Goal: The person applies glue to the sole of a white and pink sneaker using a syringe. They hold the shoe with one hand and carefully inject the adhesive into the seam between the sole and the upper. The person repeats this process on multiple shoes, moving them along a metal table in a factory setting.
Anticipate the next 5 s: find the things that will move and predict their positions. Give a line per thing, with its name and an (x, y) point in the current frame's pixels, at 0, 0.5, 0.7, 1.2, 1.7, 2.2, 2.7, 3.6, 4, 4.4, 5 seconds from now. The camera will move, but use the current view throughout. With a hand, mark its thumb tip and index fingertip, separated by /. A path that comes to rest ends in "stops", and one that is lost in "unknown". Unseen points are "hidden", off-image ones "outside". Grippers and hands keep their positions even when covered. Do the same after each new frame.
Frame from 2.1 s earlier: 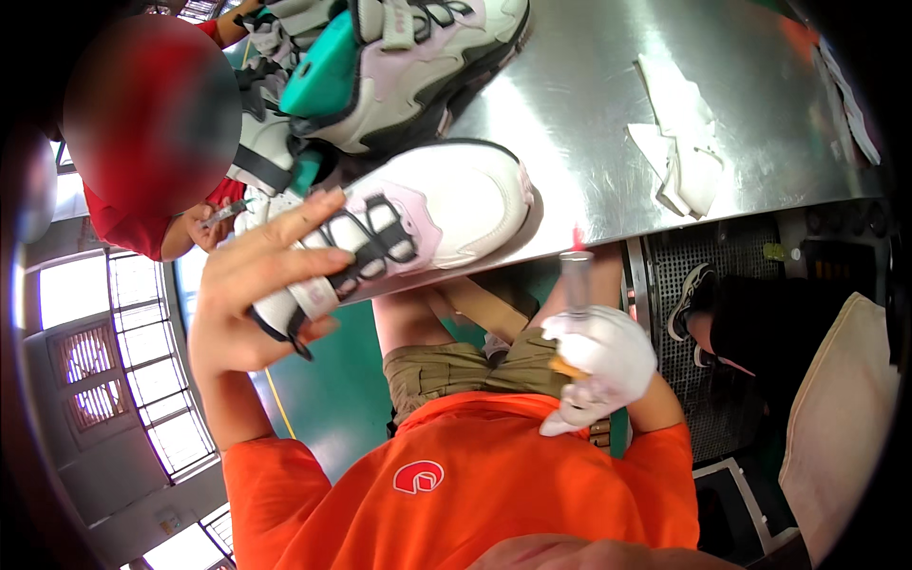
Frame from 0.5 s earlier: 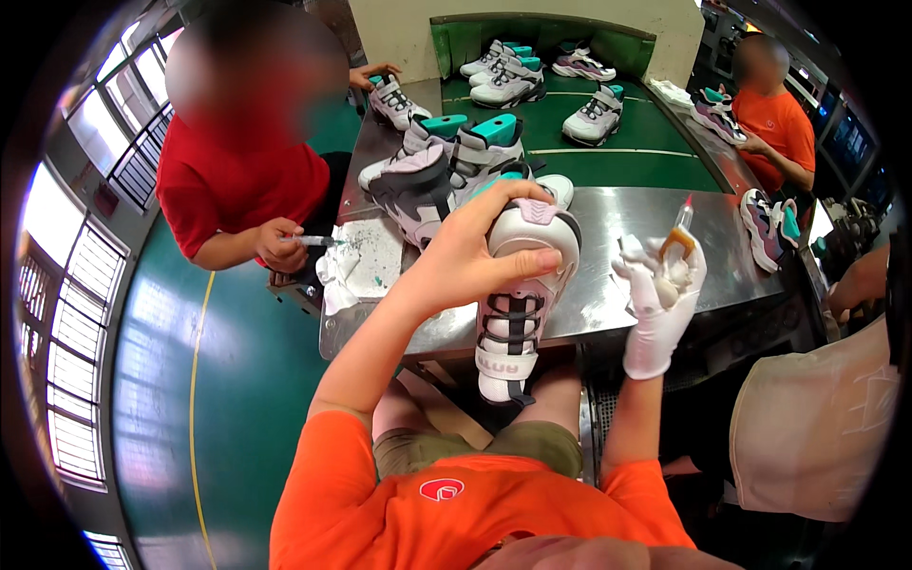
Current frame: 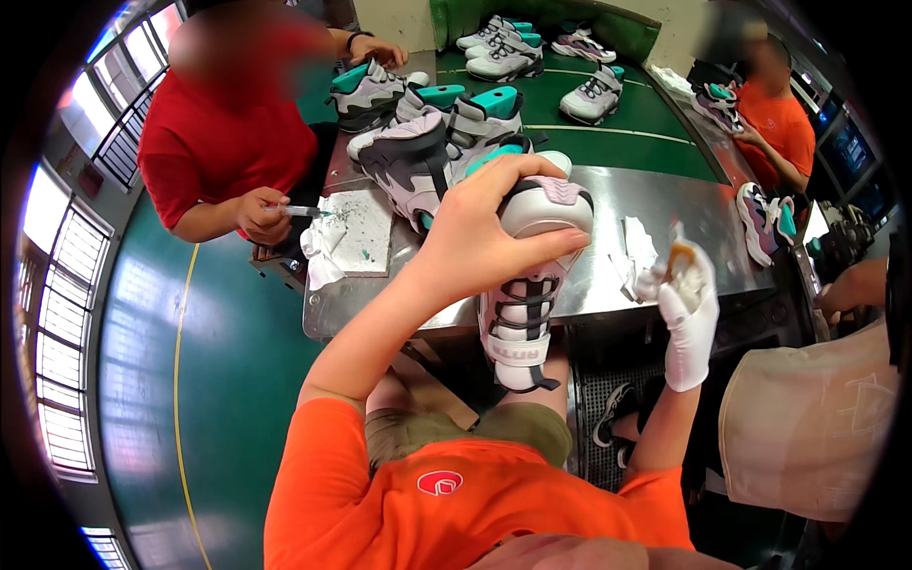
glue syringe with red tip: (677, 249) (723, 144) (711, 116) (779, 165) (698, 166) (644, 273) (648, 227) (594, 213) (571, 229) (579, 243) (582, 248)
white and pink sneaker: (527, 278) (561, 317) (562, 328) (578, 315) (575, 320) (524, 265) (533, 254) (507, 249) (490, 243) (493, 243) (497, 247)
left hand: (574, 242)/(556, 176) (628, 276)/(611, 221) (634, 295)/(614, 254) (639, 292)/(634, 247) (637, 275)/(624, 225) (548, 220)/(535, 161) (555, 207)/(548, 157) (494, 205)/(479, 146) (454, 203)/(437, 150) stops
right hand: (653, 285)/(675, 244) (608, 207)/(692, 143) (605, 180)/(672, 116) (695, 176)/(752, 153) (682, 268)/(720, 177) (623, 311)/(634, 279) (779, 361)/(673, 241) (718, 268)/(602, 226) (687, 282)/(587, 243) (692, 333)/(614, 256) (696, 326)/(616, 253)

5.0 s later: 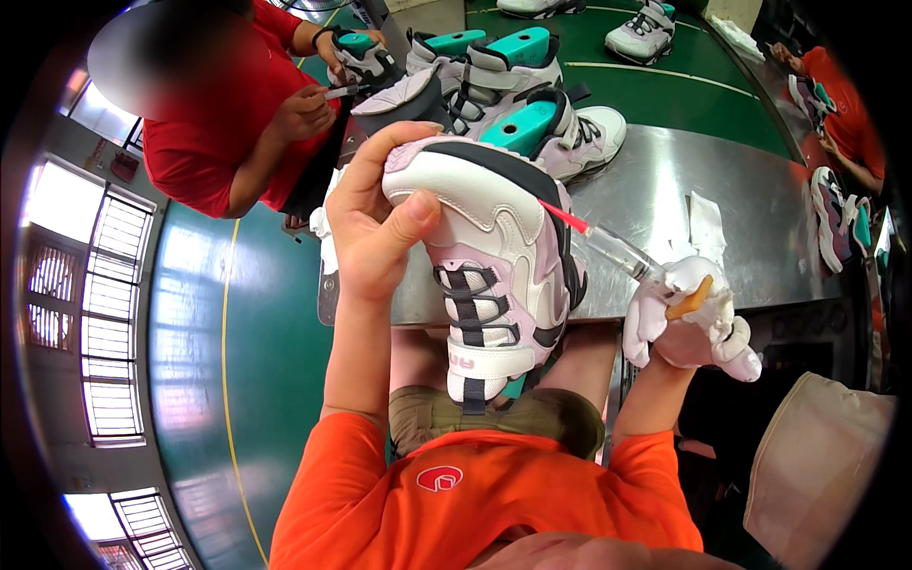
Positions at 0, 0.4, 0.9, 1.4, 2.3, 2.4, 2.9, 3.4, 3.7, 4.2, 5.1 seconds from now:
glue syringe with red tip: (624, 254) (711, 220) (698, 259) (689, 262) (725, 297) (755, 303) (745, 281) (695, 239) (692, 248) (686, 257) (680, 252)
white and pink sneaker: (492, 264) (514, 269) (607, 43) (655, 67) (667, 73) stops
white and pink sneaker: (559, 135) (559, 135) (559, 135) (559, 135) (559, 135) (559, 135) (559, 135) (559, 135) (559, 135) (559, 135) (684, 111)
crumpled white tissue: (704, 228) (704, 228) (704, 228) (704, 228) (693, 273) (680, 259) (688, 236) stops
left hand: (430, 200)/(421, 124) (483, 206)/(464, 125) outside (609, 38)/(598, 43) (684, 257)/(698, 246) (677, 244)/(698, 227) (613, 429)/(610, 415) (560, 405)/(562, 395) (448, 311)/(459, 290) (478, 287)/(490, 255) (694, 113)/(685, 56)
right hand: (751, 383)/(668, 270) (724, 325)/(720, 239) (622, 301)/(683, 267) (611, 299)/(681, 266) (753, 370)/(738, 307) (754, 395)/(757, 316) (672, 392)/(731, 294) (662, 266)/(695, 230) (644, 270)/(690, 241) (604, 273)/(669, 253) (593, 275)/(662, 250)

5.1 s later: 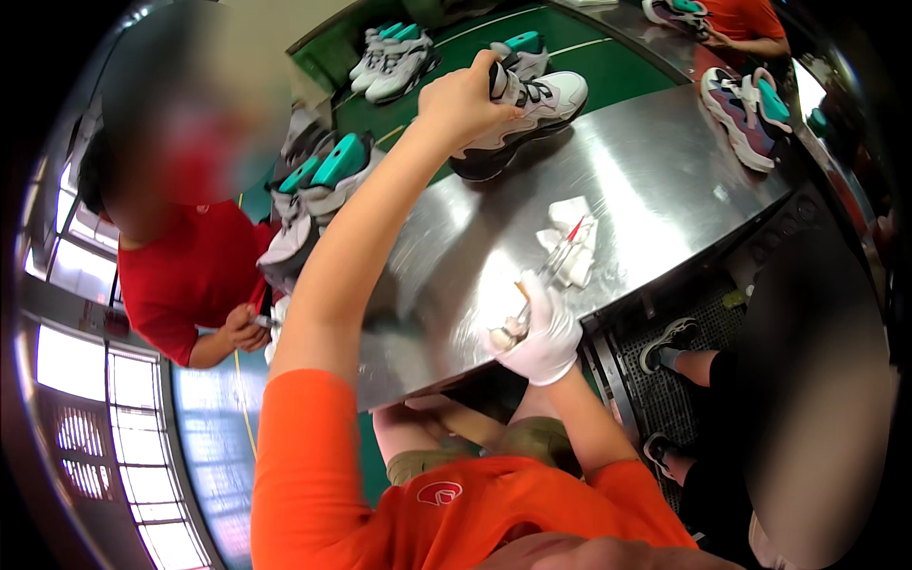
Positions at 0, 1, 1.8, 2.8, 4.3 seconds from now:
glue syringe with red tip: (556, 261) (563, 267) (570, 269) (570, 275) (576, 269)
white and pink sneaker: (516, 121) (480, 72) stops
white and pink sneaker: (289, 249) (343, 288) (461, 148) (524, 98) (495, 101)
white and pink sneaker: (339, 178) (339, 178) (339, 178) (339, 178) (368, 213)
left hand: (525, 117)/(496, 67) (317, 317)/(314, 243) (413, 166)/(398, 154) (485, 111)/(463, 121) (346, 245)/(326, 224)
right hand: (486, 319)/(529, 272) (494, 312)/(540, 270) (498, 312)/(548, 275) (492, 326)/(534, 288) (510, 304)/(557, 268)

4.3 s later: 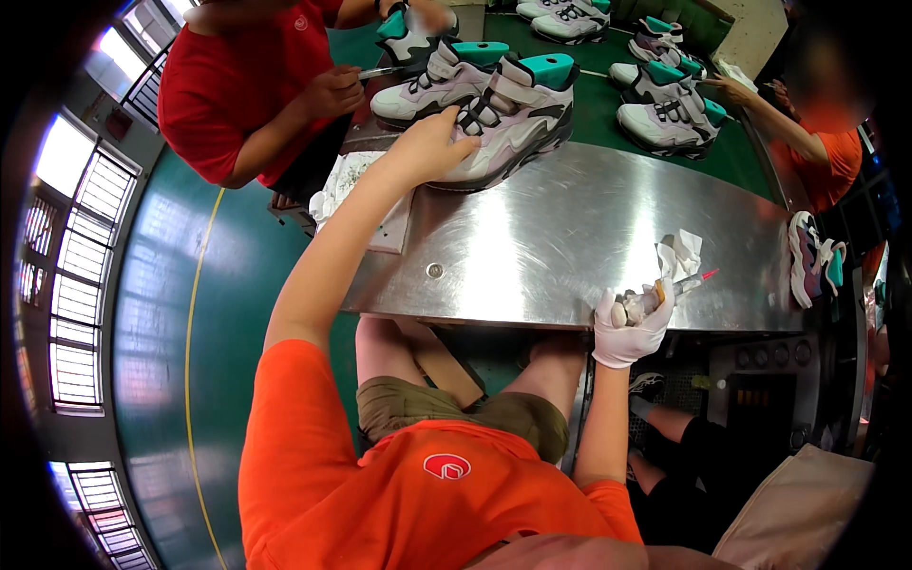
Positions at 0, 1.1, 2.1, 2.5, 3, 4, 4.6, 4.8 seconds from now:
glue syringe with red tip: (680, 289) (668, 289) (680, 292) (666, 299) (668, 297) (668, 304) (683, 292) (689, 293)
white and pink sneaker: (506, 125) (661, 187) (706, 141) (689, 159) (701, 142) (684, 143) (684, 133) (684, 133)
left hand: (480, 140)/(459, 108) (684, 179)/(662, 135) (704, 133)/(701, 108) (714, 153)/(716, 110) (711, 137)/(725, 92) (693, 140)/(698, 97) (663, 227)/(676, 207) (430, 475)/(502, 453)
right hand: (607, 285)/(665, 279) (585, 297)/(629, 290) (598, 296)/(664, 289) (591, 303)/(624, 296) (586, 298)/(653, 290) (591, 300)/(646, 289) (615, 286)/(670, 283) (616, 284)/(669, 279)

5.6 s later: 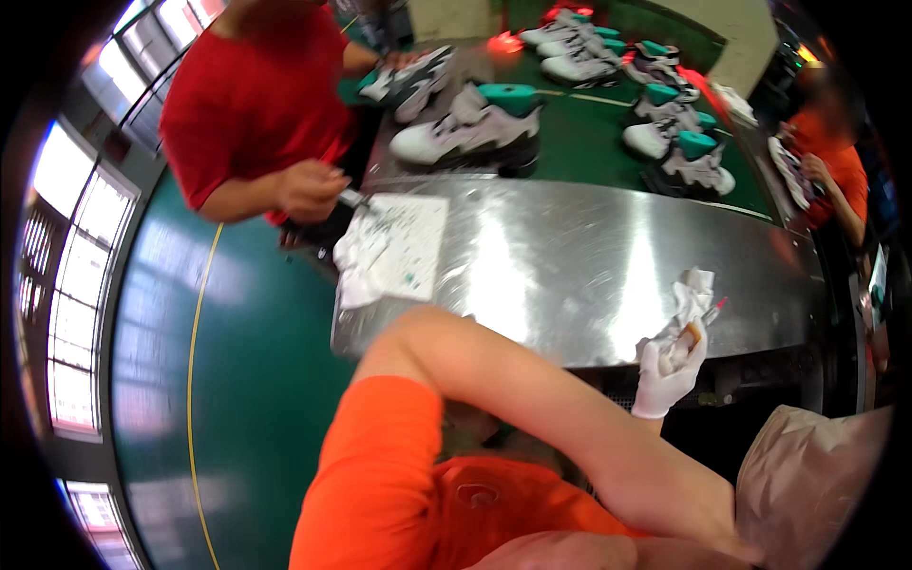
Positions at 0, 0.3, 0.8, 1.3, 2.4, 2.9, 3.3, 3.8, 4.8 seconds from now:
glue syringe with red tip: (704, 321) (700, 318) (704, 322) (707, 323) (702, 342) (665, 312) (576, 291) (597, 306) (621, 316)
white and pink sneaker: (470, 133) (470, 133) (469, 131) (558, 216) (560, 359) stops
left hand: outside/(709, 569) (616, 220)/(630, 183) (485, 137)/(473, 111) (562, 251)/(602, 233) (553, 396)/(569, 396) (568, 417)/(578, 407) stops
right hand: (653, 338)/(694, 318) (647, 348)/(689, 324) (635, 334)/(688, 322) (639, 332)/(689, 321) (687, 370)/(699, 327) (752, 329)/(689, 313) (702, 272)/(607, 271) (728, 292)/(651, 281) (691, 298)/(709, 253)

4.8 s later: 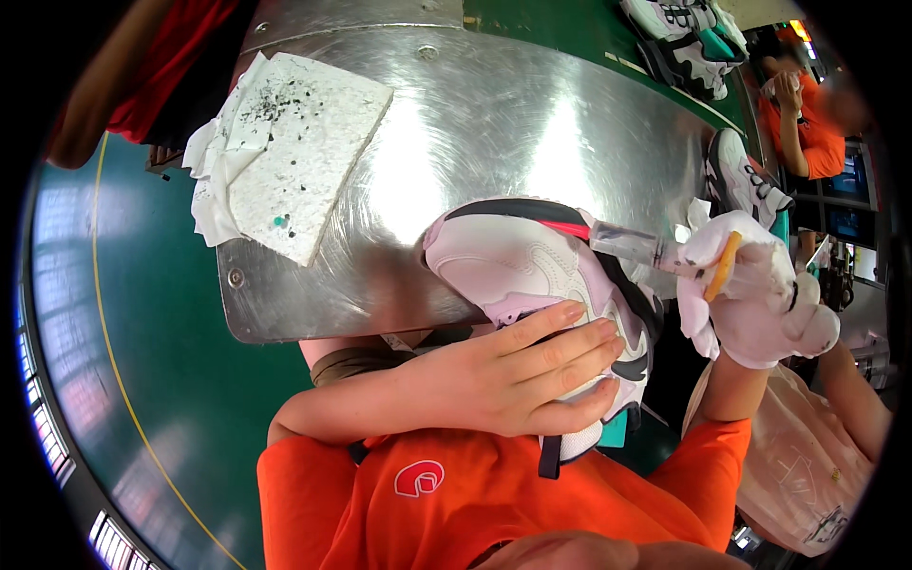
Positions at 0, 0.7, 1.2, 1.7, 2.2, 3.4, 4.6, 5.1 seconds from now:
glue syringe with red tip: (631, 245) (684, 170) (538, 56) (739, 118) (728, 260) (691, 248) (689, 252) (697, 262)
white and pink sneaker: (549, 299) (557, 306) (551, 315) (562, 324) (583, 322) (750, 127) (706, 86) (700, 71)
left hand: (574, 390)/(600, 383) (577, 388)/(603, 386) (571, 379)/(600, 379) (551, 376)/(576, 379) (541, 357)/(582, 364) (702, 102)/(716, 68) (677, 75)/(710, 48) (724, 128)/(738, 105)
right hand: (729, 257)/(758, 212) (734, 249)/(732, 170) (485, 199)/(515, 92) (674, 225)/(716, 128) (685, 302)/(716, 260) (630, 297)/(687, 255) (630, 304)/(685, 259) (640, 320)/(690, 271)

